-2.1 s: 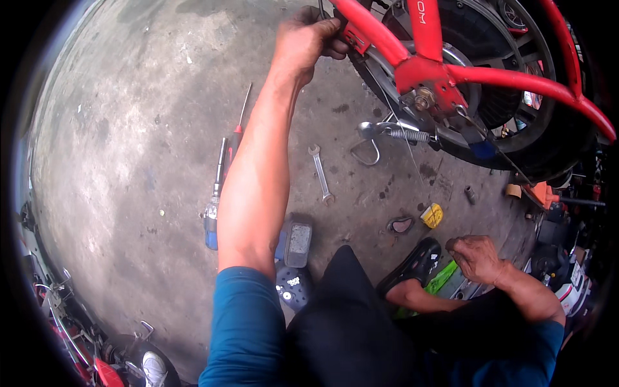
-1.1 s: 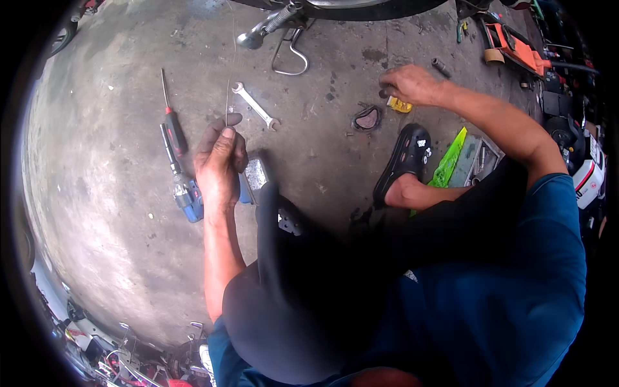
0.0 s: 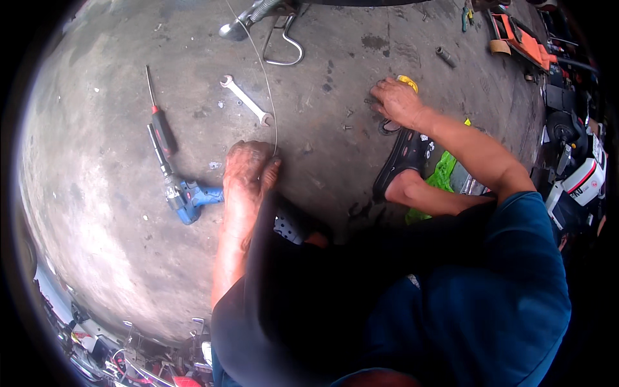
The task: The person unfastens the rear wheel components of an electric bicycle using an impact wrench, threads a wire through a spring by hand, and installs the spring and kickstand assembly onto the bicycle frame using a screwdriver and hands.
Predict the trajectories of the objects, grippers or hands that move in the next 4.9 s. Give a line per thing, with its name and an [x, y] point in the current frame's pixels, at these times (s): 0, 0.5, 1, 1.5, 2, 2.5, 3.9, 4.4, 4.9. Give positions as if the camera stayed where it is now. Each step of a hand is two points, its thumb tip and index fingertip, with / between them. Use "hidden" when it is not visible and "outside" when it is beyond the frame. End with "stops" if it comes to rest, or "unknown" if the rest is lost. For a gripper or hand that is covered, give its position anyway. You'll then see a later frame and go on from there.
thin steel cable wire: [268, 87] [220, 97] [204, 100] [310, 61] [199, 56] [276, 29] [292, 80] [186, 63] [169, 69]
small dark coil spring: hidden [286, 91] [285, 104] [403, 12] [338, 21] [364, 37] [323, 35] [287, 61] [253, 101]
left hand: [266, 156]/[267, 143] [219, 141]/[221, 132] [218, 123]/[207, 115] [277, 88]/[288, 64] [274, 59]/[278, 46] [260, 46]/[262, 36] [274, 104]/[281, 87] [276, 109]/[271, 89] [237, 108]/[218, 89]
right hand: [377, 105]/[378, 95] [285, 76]/[277, 76] [271, 109]/[274, 107] [378, 25]/[354, 14] [299, 6]/outside [312, 11]/outside outside [290, 39]/[245, 39] [327, 71]/[273, 55]

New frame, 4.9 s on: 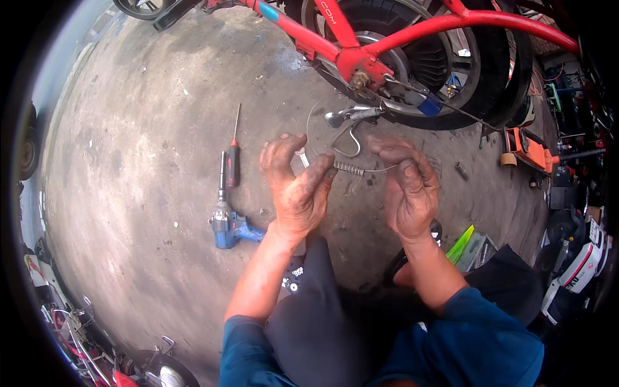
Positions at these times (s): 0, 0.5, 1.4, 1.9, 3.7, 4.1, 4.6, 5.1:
thin steel cable wire: [309, 124] [323, 197] [352, 138] [318, 156] [286, 146] [277, 144] [271, 153] [293, 175]
small dark coil spring: [348, 168] [319, 128] [334, 83] [325, 79] stops
silver open-end wrench: [304, 159] [304, 159] [304, 159] [304, 159] [347, 182] [349, 246] [349, 235] [349, 235]
small metal cable clamp bolt: hidden hidden hidden hidden hidden hidden [392, 215] [353, 211]
left hand: [328, 170]/[328, 152] [331, 136]/[322, 120] [325, 64]/[327, 66] [326, 188]/[326, 187] [257, 185]/[255, 182] [252, 179]/[250, 174] [269, 189]/[271, 190] [299, 208]/[304, 207]
right hand: [403, 163]/[378, 147] [373, 184]/[352, 188] [386, 175]/[377, 180] [339, 189]/[327, 193] [351, 197]/[357, 189] [364, 244]/[358, 237] [397, 224]/[397, 216] [356, 212]/[352, 211]

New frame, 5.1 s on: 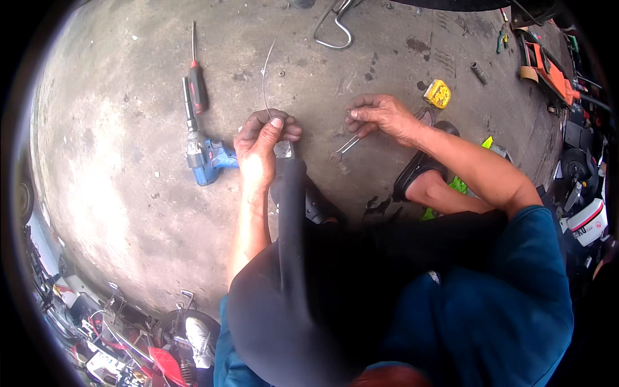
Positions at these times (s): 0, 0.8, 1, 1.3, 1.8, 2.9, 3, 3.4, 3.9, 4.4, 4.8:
thin steel cable wire: [264, 79] [264, 79] [262, 80] [261, 79] [269, 74] [297, 65] [302, 66] [293, 34] outside outside outside
small metal cable clamp bolt: [351, 114] [326, 111] [328, 111] [327, 110] [326, 113] hidden hidden hidden hidden hidden hidden
left hand: [278, 119]/[285, 117] [278, 113]/[287, 109] [276, 113]/[284, 110] [276, 113]/[283, 109] [283, 112]/[290, 108] [305, 19]/[304, 20] [306, 10]/[305, 11] outside outside outside outside
right hand: [355, 115]/[351, 114] [333, 108]/[321, 107] [334, 108]/[320, 107] [335, 107]/[320, 106] [334, 109]/[319, 107] [330, 152]/[328, 148] [327, 157]/[323, 152] [303, 156]/[302, 150] [374, 14]/[367, 6] outside outside

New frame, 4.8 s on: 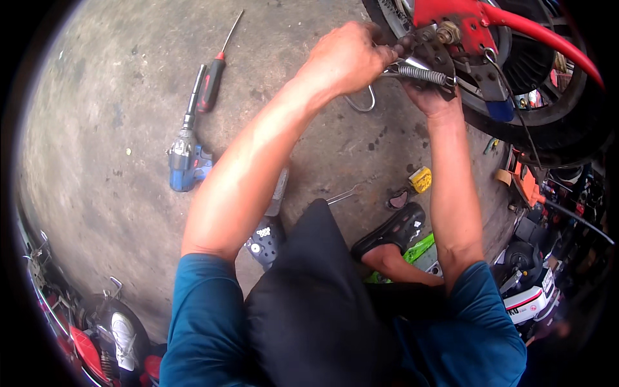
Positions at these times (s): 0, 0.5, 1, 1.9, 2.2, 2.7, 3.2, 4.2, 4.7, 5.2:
thin steel cable wire: [399, 48] [355, 51] hidden hidden hidden hidden [374, 25] [380, 57] hidden hidden
left hand: [387, 49]/[383, 43] [347, 45]/[347, 36] [404, 14]/[405, 24] [408, 20]/[411, 31] [406, 17]/[411, 28] [405, 21]/[410, 29] [359, 20]/[359, 23] [369, 55]/[363, 45] [402, 44]/[396, 37] [405, 43]/[399, 36]
right hand: [428, 44]/[412, 35] [426, 41]/[408, 35] [436, 46]/[432, 46] [444, 56]/[425, 40] [441, 52]/[417, 36] [441, 52]/[419, 40] [446, 67]/[427, 44] [439, 63]/[416, 41] [435, 63]/[414, 40] [440, 65]/[416, 38]

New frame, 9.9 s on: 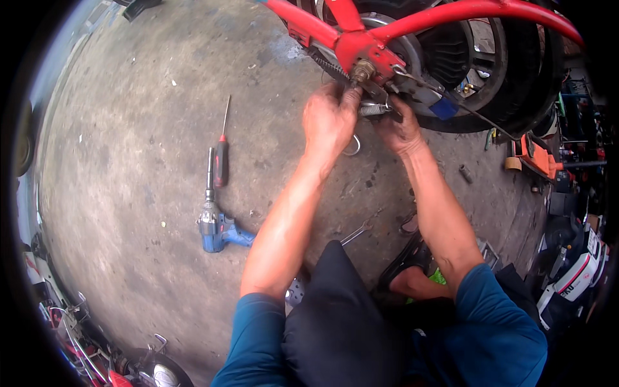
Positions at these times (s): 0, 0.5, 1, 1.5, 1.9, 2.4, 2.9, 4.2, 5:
left hand: [354, 92]/[348, 90] [354, 94]/[347, 89] [367, 74]/[356, 73] [334, 86]/[332, 90] [351, 90]/[345, 88] [350, 83]/[349, 80] [349, 89]/[345, 91] [352, 86]/[347, 87] [353, 88]/[350, 81]
right hand: [390, 94]/[372, 80] [391, 94]/[370, 80] [386, 95]/[368, 77] [387, 95]/[368, 83] [381, 96]/[370, 84] [364, 93]/[357, 89] [378, 91]/[371, 87] [386, 93]/[371, 80] [390, 91]/[369, 76]

